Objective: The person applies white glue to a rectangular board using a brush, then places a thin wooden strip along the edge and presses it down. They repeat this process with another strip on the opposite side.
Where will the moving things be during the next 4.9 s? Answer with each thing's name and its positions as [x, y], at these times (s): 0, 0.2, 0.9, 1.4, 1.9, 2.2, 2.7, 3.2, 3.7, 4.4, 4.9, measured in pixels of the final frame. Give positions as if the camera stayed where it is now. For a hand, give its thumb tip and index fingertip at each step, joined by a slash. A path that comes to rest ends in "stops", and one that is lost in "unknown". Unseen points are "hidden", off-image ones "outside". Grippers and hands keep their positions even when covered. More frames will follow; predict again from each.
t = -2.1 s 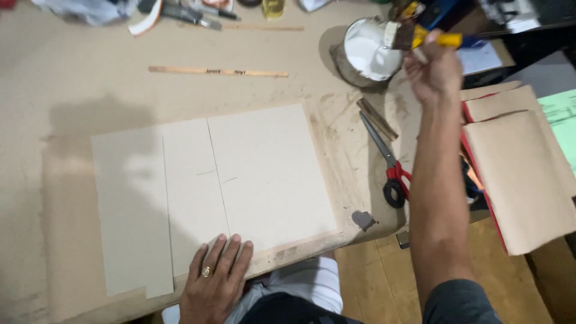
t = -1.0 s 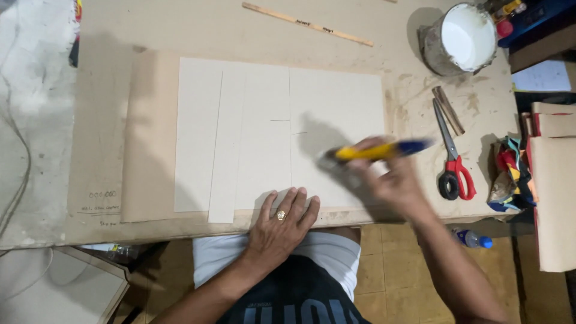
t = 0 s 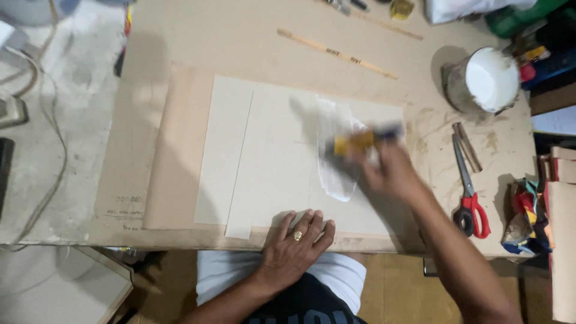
paintbrush with yellow and blue handle: [360, 141] [340, 154] [389, 84] [400, 146] [383, 159] [397, 82] [363, 112] [342, 161] [345, 217] [343, 241] [363, 244]
left hand: [318, 229]/[329, 223] [318, 229]/[328, 224] [318, 233]/[330, 224] [312, 235]/[330, 225] [314, 233]/[331, 225] [314, 239]/[331, 224] [314, 235]/[331, 225] [310, 246]/[331, 225] [297, 124]/[310, 131] [294, 124]/[311, 129] [291, 127]/[309, 131]
right hand: [361, 155]/[348, 144] [335, 170]/[326, 158] [377, 92]/[381, 87] [386, 146]/[382, 160] [386, 149]/[357, 162] [389, 89]/[393, 79] [364, 125]/[351, 117] [338, 170]/[334, 159] [337, 219]/[335, 208] [337, 248]/[325, 240] [349, 241]/[346, 234]

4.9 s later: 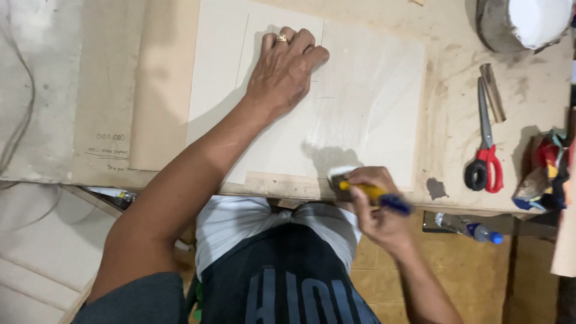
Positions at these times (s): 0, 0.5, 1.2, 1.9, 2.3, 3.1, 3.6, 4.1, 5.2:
paintbrush with yellow and blue handle: [369, 192] [358, 179] [446, 108] [437, 24] [452, 175] [458, 166] [448, 41] [486, 206] [405, 35]
left hand: [295, 59]/[315, 65] [301, 66]/[325, 59] [328, 104]/[322, 66] [318, 121]/[322, 61] [320, 122]/[324, 56] [321, 128]/[328, 61] [324, 132]/[326, 63] [321, 133]/[323, 59] [317, 121]/[324, 61]
right hand: [354, 189]/[352, 181] [352, 179]/[340, 182] [436, 107]/[428, 109] [422, 34]/[414, 38] [430, 177]/[429, 163] [418, 173]/[419, 160] [439, 53]/[439, 40] [448, 199]/[462, 186] [382, 61]/[382, 47]

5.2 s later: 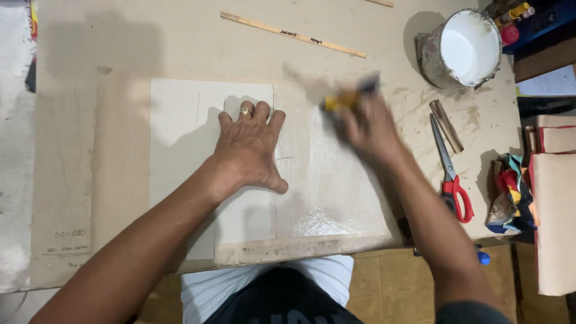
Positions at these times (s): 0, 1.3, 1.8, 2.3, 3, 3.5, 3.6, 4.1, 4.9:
paintbrush with yellow and blue handle: [347, 98] [389, 98] [406, 259] outside [498, 57] [528, 71] [530, 99] [192, 232] [202, 213]
narrow pale board strip: [205, 171] [205, 171] [205, 171] [205, 171] [193, 191] [199, 198] [196, 192] [194, 215] [187, 215]
left hand: [276, 190]/[277, 129] [287, 198]/[279, 133] [281, 194]/[273, 123] [233, 247]/[201, 231] [195, 265]/[176, 252] [190, 278]/[186, 269] [188, 277]/[186, 265] [196, 285]/[189, 274] [190, 284]/[187, 273]
right hand: [331, 123]/[330, 109] [371, 115]/[375, 106] [393, 257]/[386, 243] [561, 114]/[563, 116] [505, 41]/[503, 60] [495, 82]/[507, 91] [479, 103]/[488, 112] [193, 242]/[185, 231] [198, 228]/[201, 222]

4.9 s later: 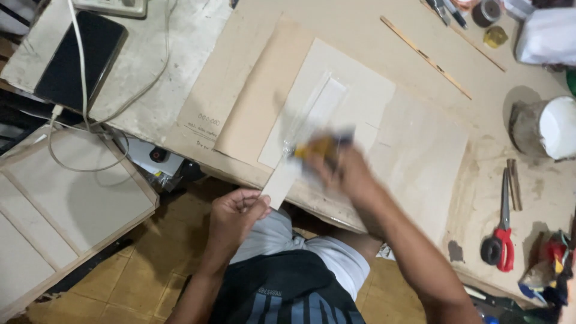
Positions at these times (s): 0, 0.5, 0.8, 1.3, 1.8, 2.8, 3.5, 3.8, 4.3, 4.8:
paintbrush with yellow and blue handle: [317, 148] [462, 113] [456, 174] [399, 169] [395, 109] outside outside outside [342, 137] [328, 114]
narrow pale board strip: [305, 144] [225, 154] [322, 149] [336, 160] [341, 154] [252, 100] [235, 86] [227, 80] stops
left hand: [271, 203]/[266, 196] [165, 138]/[157, 134] [352, 75]/[357, 71] [329, 217]/[315, 196] [332, 219]/[316, 194] [231, 161]/[211, 114] unknown
right hand: [309, 158]/[310, 155] [438, 114]/[444, 105] [431, 177]/[442, 168] [390, 157]/[394, 148] [381, 120]/[377, 111] outside outside outside [330, 141]/[329, 134] [339, 104]/[323, 108]

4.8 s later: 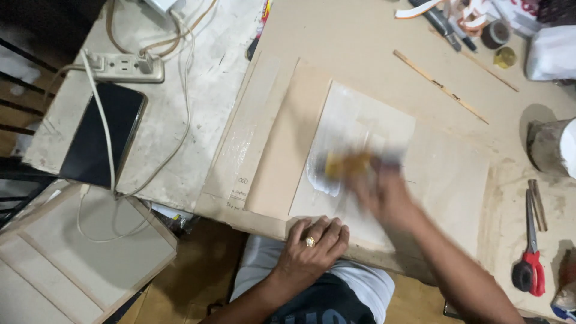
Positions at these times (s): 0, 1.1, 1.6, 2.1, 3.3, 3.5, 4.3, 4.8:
paintbrush with yellow and blue handle: [356, 164] [365, 196] [350, 128] [372, 193] [421, 161] [415, 120] [456, 121] [408, 136]
left hand: [337, 235]/[344, 229] [338, 237]/[346, 230] [338, 235]/[345, 231] [338, 238]/[346, 230] [329, 229]/[344, 227] [323, 232]/[343, 228] [324, 232]/[343, 226] [327, 235]/[343, 226]
right hand: [368, 155]/[349, 157] [361, 192]/[358, 179] [350, 126]/[341, 124] [365, 194]/[357, 187] [432, 159]/[414, 180] [405, 130]/[403, 129] [450, 126]/[432, 131] [405, 142]/[396, 135]

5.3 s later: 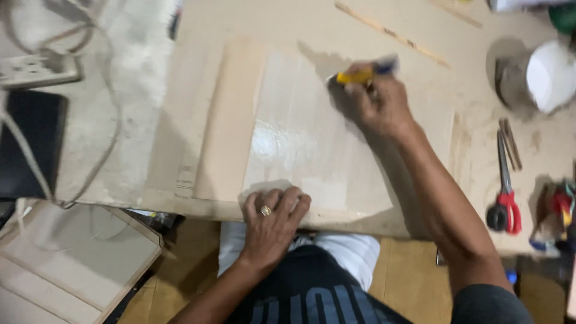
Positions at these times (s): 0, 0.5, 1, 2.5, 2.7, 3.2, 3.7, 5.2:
paintbrush with yellow and blue handle: [361, 75] [354, 229] [359, 178] [405, 132] [373, 109] [367, 146] [303, 154] [314, 139]
left hand: [292, 208]/[304, 199] [290, 169]/[308, 149] [285, 95]/[300, 100] [289, 92]/[300, 102] [287, 92]/[301, 100] [293, 90]/[302, 95] [293, 84]/[303, 83] [304, 88]/[302, 85]
right hand: [353, 89]/[350, 79] [345, 225]/[336, 215] [336, 194]/[329, 185] [381, 147]/[376, 135] [359, 126]/[355, 117] [341, 153]/[339, 150] [298, 158]/[294, 152] [278, 162]/[277, 146]

